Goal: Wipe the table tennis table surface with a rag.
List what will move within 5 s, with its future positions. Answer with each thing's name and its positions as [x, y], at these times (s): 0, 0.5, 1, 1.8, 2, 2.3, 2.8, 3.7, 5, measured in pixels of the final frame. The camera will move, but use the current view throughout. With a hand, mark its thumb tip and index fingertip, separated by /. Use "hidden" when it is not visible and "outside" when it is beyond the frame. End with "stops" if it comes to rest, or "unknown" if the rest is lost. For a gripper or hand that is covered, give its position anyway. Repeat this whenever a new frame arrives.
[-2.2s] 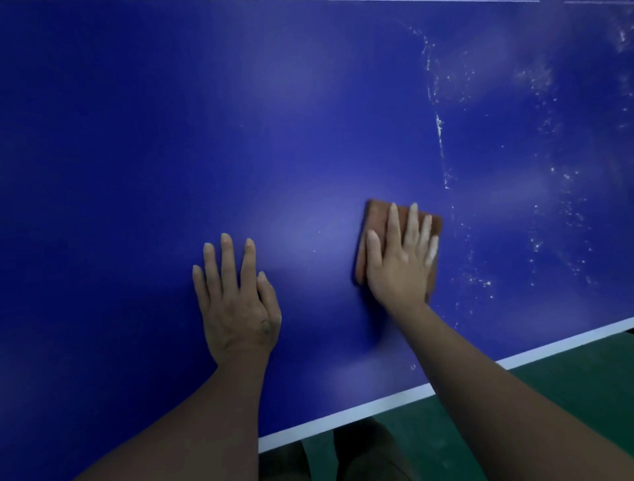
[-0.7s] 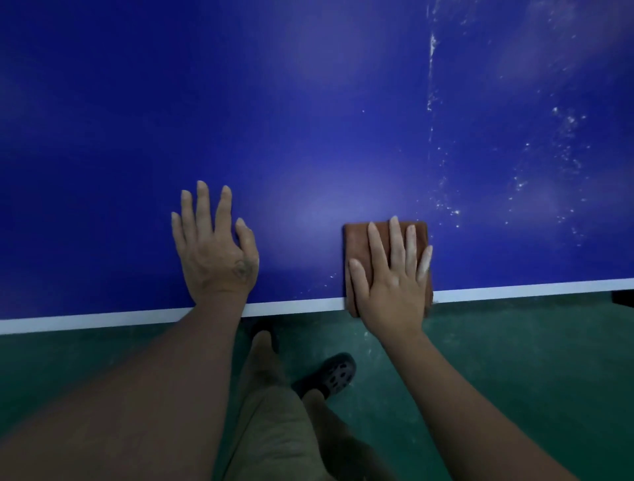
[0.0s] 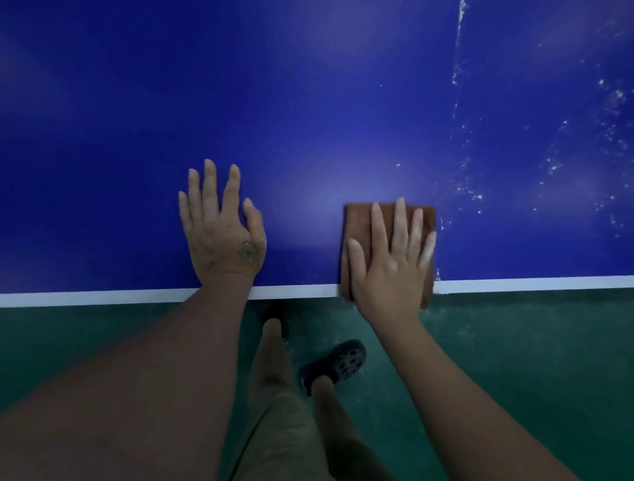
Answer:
folded brown rag: [388, 254] [402, 287] [409, 271] [466, 197] [504, 203] [426, 240] [448, 229] [388, 143] [514, 69]
left hand: [242, 199]/[223, 166] [243, 199]/[225, 166] [255, 201]/[231, 173] [306, 205]/[278, 173] [306, 203]/[278, 172] [305, 204]/[277, 173] [306, 203]/[277, 171] [304, 207]/[275, 174] [352, 35]/outside
right hand: [357, 238]/[381, 206] [376, 288]/[389, 250] [377, 269]/[392, 229] [433, 188]/[451, 151] [479, 183]/[505, 157] [389, 238]/[406, 198] [414, 221]/[433, 183] [356, 132]/[374, 99] [484, 53]/[512, 26]

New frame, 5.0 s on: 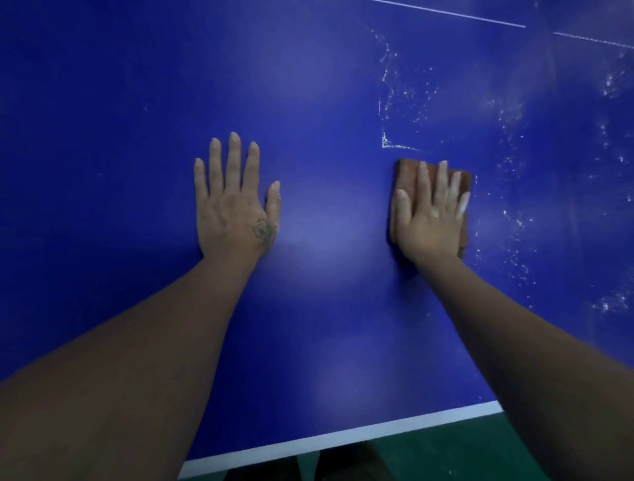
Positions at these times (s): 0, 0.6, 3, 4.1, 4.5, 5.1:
folded brown rag: [431, 207] [433, 168] [393, 57] [453, 127] [472, 65] [530, 152]
left hand: [273, 180]/[246, 138] [268, 178]/[244, 141] [292, 127]/[270, 92] [307, 130]/[278, 105] [381, 170]/[359, 136] [379, 173]/[354, 140]
right hand: [403, 192]/[427, 167] [406, 152]/[430, 126] [368, 38]/[382, 13] [427, 118]/[443, 89] [450, 61]/[458, 30] [507, 144]/[523, 118]

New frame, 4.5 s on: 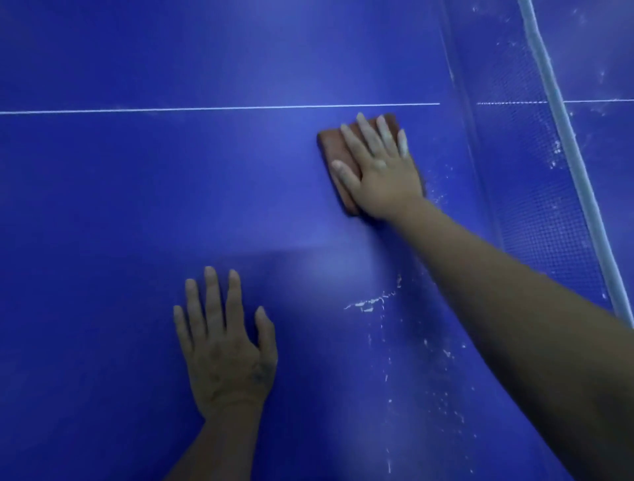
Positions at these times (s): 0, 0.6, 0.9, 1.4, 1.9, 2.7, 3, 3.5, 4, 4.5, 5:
folded brown rag: [369, 164] [450, 263] [440, 195] [470, 289] [437, 205] [441, 235] [487, 368] [471, 345] [472, 404] [414, 449] [371, 356]
left hand: [254, 312]/[223, 274] [253, 314]/[222, 277] [256, 313]/[223, 276] [255, 313]/[222, 277] [254, 313]/[223, 275] [253, 310]/[222, 276] [253, 310]/[222, 275] [259, 351]/[233, 311] [262, 468]/[238, 420] [262, 469]/[237, 420] [257, 471]/[236, 425]
right hand: [339, 164]/[348, 127] [421, 253]/[440, 218] [411, 190]/[426, 157] [441, 280]/[458, 241] [405, 192]/[425, 162] [413, 232]/[427, 196] [455, 353]/[480, 315] [439, 328]/[463, 293] [442, 385]/[469, 349] [379, 433]/[398, 386] [334, 349]/[356, 305]

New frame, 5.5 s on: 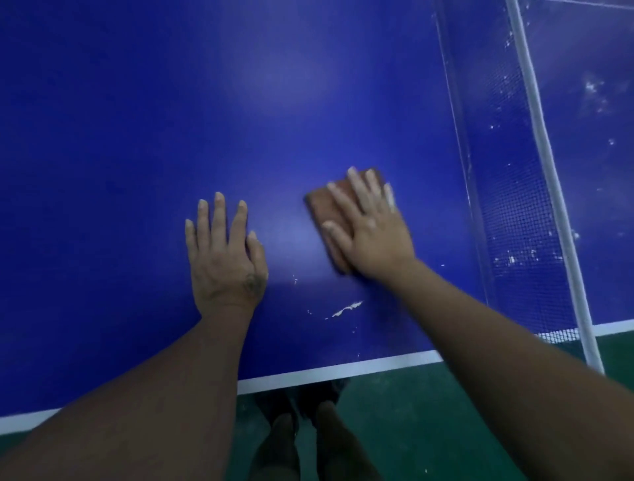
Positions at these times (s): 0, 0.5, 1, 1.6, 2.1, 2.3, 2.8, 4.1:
folded brown rag: [355, 220] [441, 271] [448, 301] [437, 268] [430, 326] [418, 325] [410, 229] [360, 347]
left hand: [247, 231]/[232, 199] [251, 232]/[233, 202] [252, 289]/[224, 255] [249, 287]/[222, 255] [248, 287]/[222, 256] [247, 287]/[221, 256] [246, 286]/[221, 255] [238, 286]/[221, 257]
right hand: [330, 220]/[336, 184] [418, 257]/[441, 231] [422, 287]/[441, 256] [416, 253]/[439, 227] [403, 317]/[420, 281] [392, 317]/[412, 283] [386, 215]/[409, 188] [328, 347]/[332, 305]

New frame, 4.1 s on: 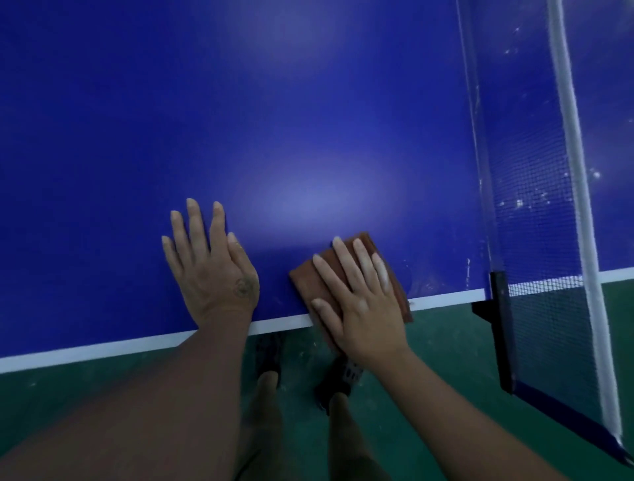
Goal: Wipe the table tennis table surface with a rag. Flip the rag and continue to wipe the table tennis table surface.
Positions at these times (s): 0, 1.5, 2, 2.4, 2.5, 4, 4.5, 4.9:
folded brown rag: [351, 293] [338, 291] [361, 278] [420, 293] [402, 273] outside outside outside
left hand: [224, 233]/[206, 204] [232, 238]/[205, 207] [231, 241]/[206, 207] [232, 240]/[206, 206] [232, 240]/[207, 206] outside/[507, 465] outside outside
right hand: [318, 293]/[322, 252] [313, 275]/[336, 243] [339, 256]/[364, 228] [406, 266]/[435, 246] [383, 243]/[417, 224] outside outside outside

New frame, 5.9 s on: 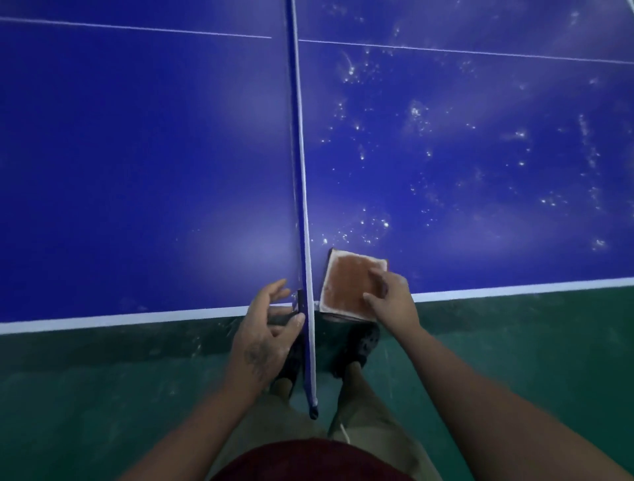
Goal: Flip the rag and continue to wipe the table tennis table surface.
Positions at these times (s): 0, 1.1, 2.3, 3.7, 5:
folded brown rag: [353, 286] [348, 220] [336, 208] [350, 141] [336, 87]
left hand: [297, 318]/[286, 284] [366, 306]/[332, 283] [334, 260]/[306, 247] [326, 219]/[301, 208] [325, 143]/[305, 127]
right hand: [365, 297]/[370, 272] [342, 226]/[334, 201] [323, 219]/[313, 195] [336, 150]/[331, 125] [322, 93]/[319, 70]

